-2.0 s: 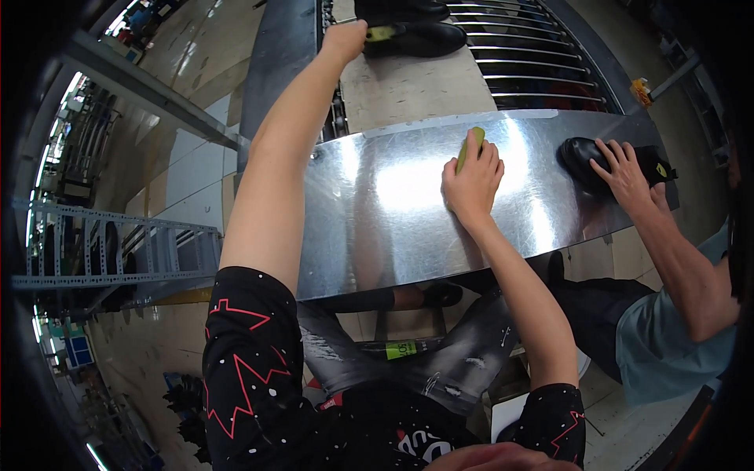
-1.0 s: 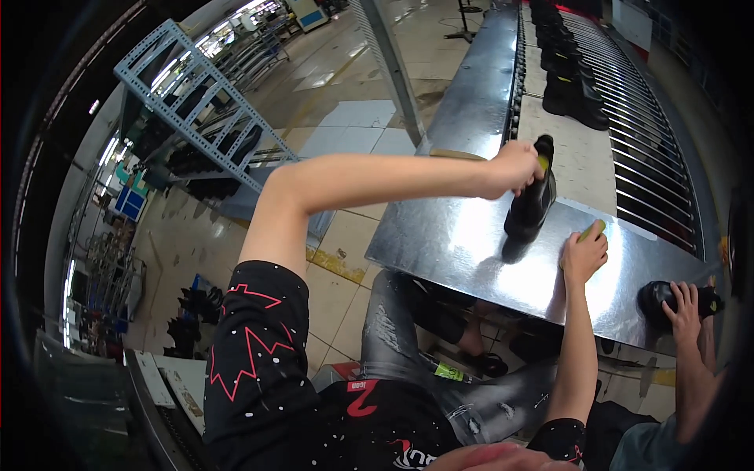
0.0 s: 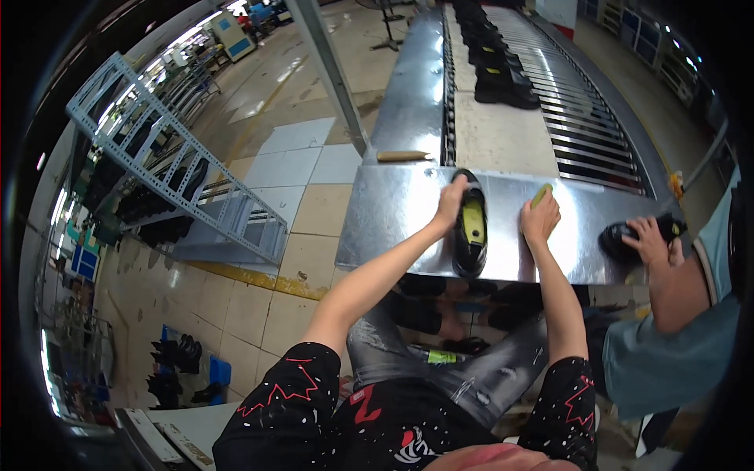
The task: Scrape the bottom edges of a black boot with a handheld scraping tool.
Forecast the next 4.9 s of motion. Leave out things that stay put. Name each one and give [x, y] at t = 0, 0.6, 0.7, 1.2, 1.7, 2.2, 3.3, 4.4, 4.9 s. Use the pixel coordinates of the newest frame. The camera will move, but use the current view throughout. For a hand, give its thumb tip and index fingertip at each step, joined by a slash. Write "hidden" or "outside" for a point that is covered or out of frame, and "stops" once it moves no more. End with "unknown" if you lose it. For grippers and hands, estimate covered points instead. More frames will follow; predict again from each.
black ankle boot: [471, 224] [474, 237] [471, 237] [466, 239] [457, 243] [453, 244] [448, 250] stops
yellow-green scraping tool: [540, 197] [565, 205] [567, 206] [556, 255] [530, 256] [528, 257] [527, 256] [519, 250] [512, 256]
left hand: [455, 175]/[470, 195] [459, 185]/[469, 204] [456, 187]/[463, 206] [465, 189]/[475, 210] [460, 195]/[469, 214] [455, 210]/[463, 217] [448, 202]/[457, 217] [447, 193]/[457, 215] [451, 201]/[457, 215]
right hand: [530, 201]/[547, 187] [552, 208]/[575, 202] [552, 207]/[573, 203] [563, 239]/[557, 245] [535, 236]/[529, 244] [543, 235]/[537, 249] [534, 232]/[531, 248] [520, 217]/[521, 238] [515, 225]/[517, 239]

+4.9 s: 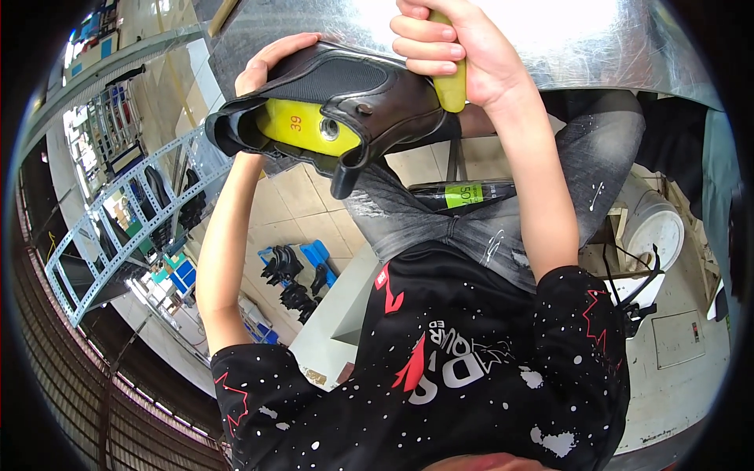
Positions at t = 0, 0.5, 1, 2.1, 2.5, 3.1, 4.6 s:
black ankle boot: [336, 106] [335, 109] [339, 87] [340, 90] [335, 103] [328, 122] [333, 126]
yellow-green scraping tool: [445, 49] [442, 55] [465, 48] [480, 64] [491, 76] [491, 82] [478, 95]
left hand: [264, 56]/[313, 40] [254, 60]/[308, 42] [245, 73]/[291, 47] [212, 85]/[291, 39] [222, 108]/[286, 64] [234, 131]/[285, 97] [237, 132]/[278, 109]
right hand: outside/[430, 13] outside/[428, 17] outside/[460, 24] [455, 17]/[462, 46] [477, 26]/[477, 56] [480, 30]/[477, 61] [484, 38]/[462, 96]

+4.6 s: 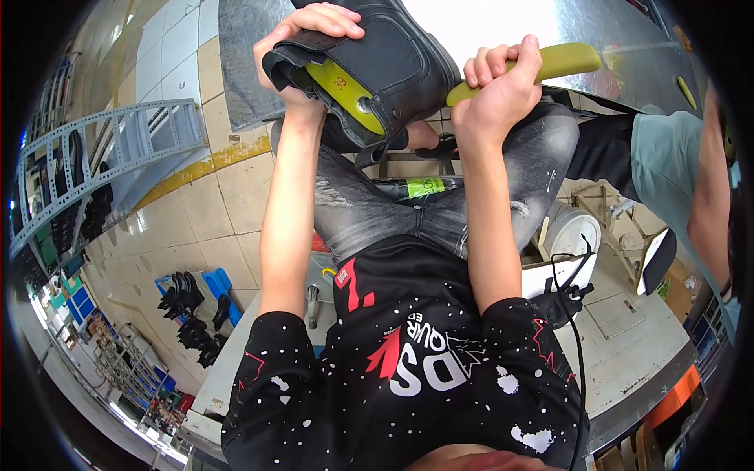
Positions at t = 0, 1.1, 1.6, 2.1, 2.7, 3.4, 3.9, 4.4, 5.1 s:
black ankle boot: [375, 68] [366, 64] [362, 62] [353, 65] [350, 58] [333, 52] [335, 51] stops
yellow-green scraping tool: [522, 71] [494, 17] outside outside outside outside outside outside outside
left hand: [264, 41]/[327, 34] [276, 47]/[336, 46] [276, 51]/[334, 55] [272, 55]/[329, 62] [274, 56]/[328, 70] [278, 61]/[335, 71] [284, 59]/[337, 73] [283, 61]/[337, 75] [286, 60]/[343, 73]
right hand: [539, 40]/[510, 68] outside/[486, 2] outside outside outside outside outside outside outside

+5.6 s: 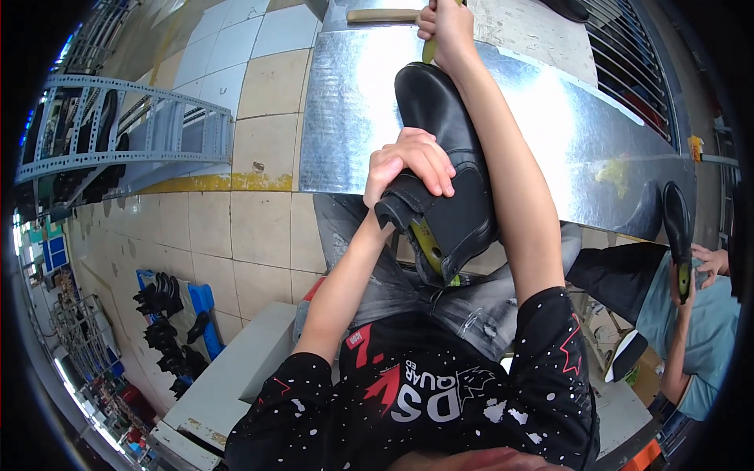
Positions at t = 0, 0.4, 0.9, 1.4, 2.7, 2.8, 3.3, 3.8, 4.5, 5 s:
black ankle boot: [443, 171] [448, 174] [462, 176] [457, 177] [408, 160] [409, 158] [496, 174] [512, 177] stops
yellow-green scraping tool: [437, 24] [431, 27] [524, 108] [553, 183] [542, 159] [551, 163] [583, 186] [587, 165] [588, 155] [587, 137]
left hand: [401, 164]/[428, 193] [393, 162]/[425, 192] [402, 142]/[435, 171] [391, 133]/[424, 116] [394, 216]/[394, 174] [394, 211]/[395, 181] [501, 143]/[497, 151] [418, 104]/[469, 94] [485, 54]/[501, 104] [480, 54]/[502, 105]
right hand: outside/[437, 3] outside/[421, 10] [514, 79]/[514, 103] [558, 156]/[547, 175] [550, 135]/[542, 150] [557, 140]/[547, 154] [595, 159]/[577, 175] [591, 138]/[577, 158] [592, 126]/[578, 143] [588, 108]/[579, 127]

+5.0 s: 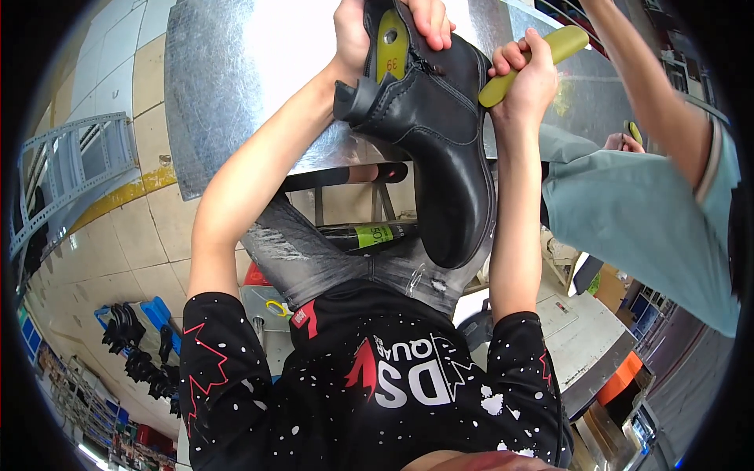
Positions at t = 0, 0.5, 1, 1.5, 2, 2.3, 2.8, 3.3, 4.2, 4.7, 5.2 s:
black ankle boot: [434, 120] [430, 121] [431, 122] [431, 119] [434, 119] [429, 121] [431, 119] [436, 112] [444, 140] [446, 155] [442, 139]
yellow-green scraping tool: [533, 65] [533, 62] [535, 49] [537, 40] [541, 32] [538, 22] [521, 74] [531, 145] [526, 225] [506, 222] [518, 223]
left hand: outside/[414, 32] outside/[408, 31] outside/[413, 32] outside/[412, 32] outside/[415, 31] outside/[411, 30] outside/[402, 18] outside/[431, 0] outside outside outside
right hand: [535, 32]/[522, 53] [531, 28]/[522, 45] [531, 19]/[524, 36] [541, 10]/[530, 26] [543, 1]/[533, 17] outside/[531, 12] [548, 36]/[527, 59] [547, 113]/[529, 130] [536, 203]/[512, 218] [520, 204]/[500, 211] [532, 203]/[517, 209]

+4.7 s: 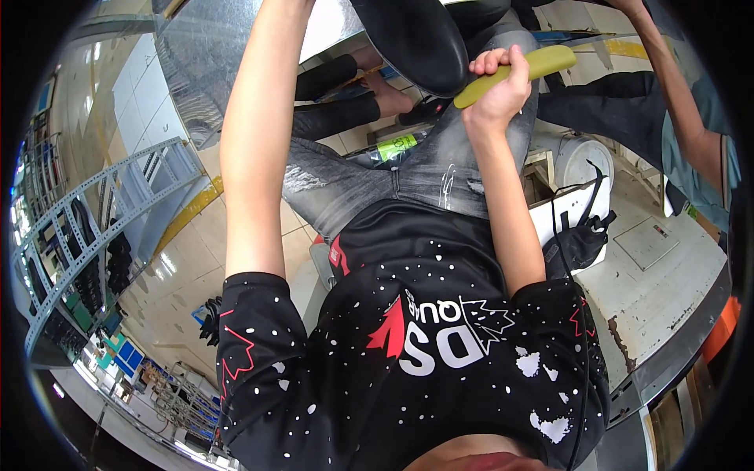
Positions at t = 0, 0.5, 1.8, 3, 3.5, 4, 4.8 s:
black ankle boot: [406, 29] [404, 23] [364, 20] outside [150, 226] outside hidden
yellow-green scraping tool: [514, 74] [521, 63] outside outside outside outside outside
right hand: [518, 48]/[499, 63] [522, 33]/[508, 47] outside outside outside [188, 51]/[205, 57] outside

